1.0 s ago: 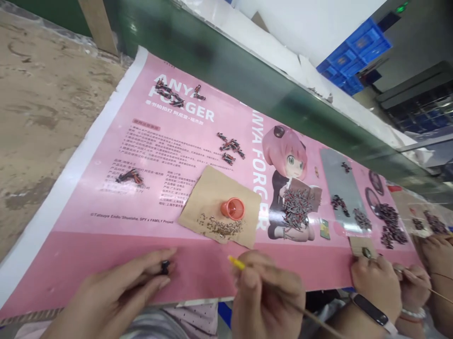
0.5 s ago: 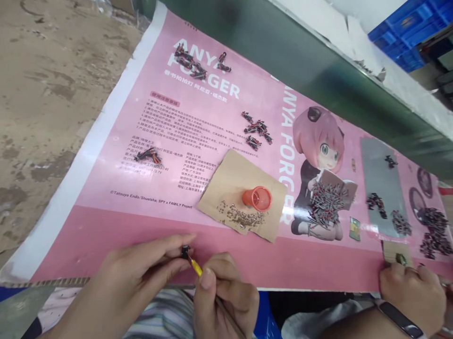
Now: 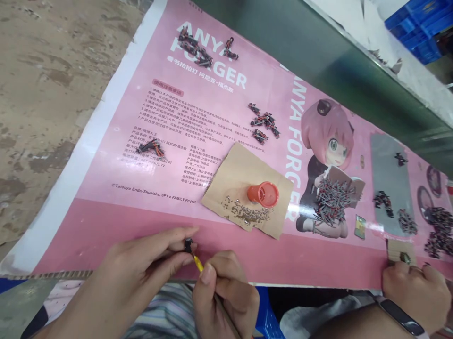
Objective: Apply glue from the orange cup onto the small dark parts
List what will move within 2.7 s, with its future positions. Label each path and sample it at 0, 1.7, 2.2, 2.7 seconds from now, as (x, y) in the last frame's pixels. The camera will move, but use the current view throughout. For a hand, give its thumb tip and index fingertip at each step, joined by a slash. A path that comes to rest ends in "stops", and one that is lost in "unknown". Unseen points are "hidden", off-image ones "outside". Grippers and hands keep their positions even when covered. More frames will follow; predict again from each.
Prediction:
thin wooden applicator with yellow tip: (221, 303) (398, 227) (334, 321) (245, 306)
right hand: (209, 261)/(197, 294) (294, 196)/(274, 197) (309, 282)/(294, 290) (222, 266)/(214, 283)

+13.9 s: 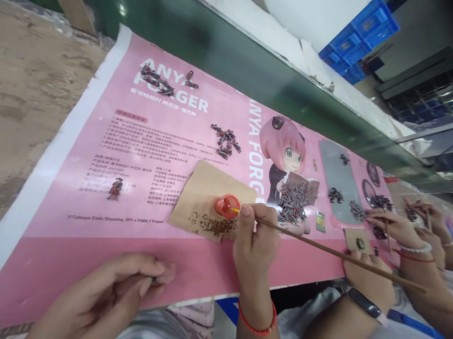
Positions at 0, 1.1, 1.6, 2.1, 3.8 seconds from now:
thin wooden applicator with yellow tip: (328, 250) (193, 317) (190, 319) (188, 322) (317, 301)
small black and red figurine part: hidden hidden (164, 274) (163, 275) (169, 263)
right hand: (251, 206)/(239, 223) (193, 284)/(190, 323) unknown

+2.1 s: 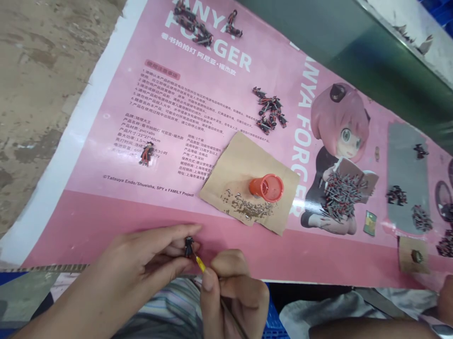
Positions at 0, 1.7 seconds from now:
small black and red figurine part: (189, 247) (194, 236)
left hand: (194, 256)/(201, 243) (192, 246)/(200, 227)
right hand: (213, 265)/(214, 302) (335, 258)/(306, 261)

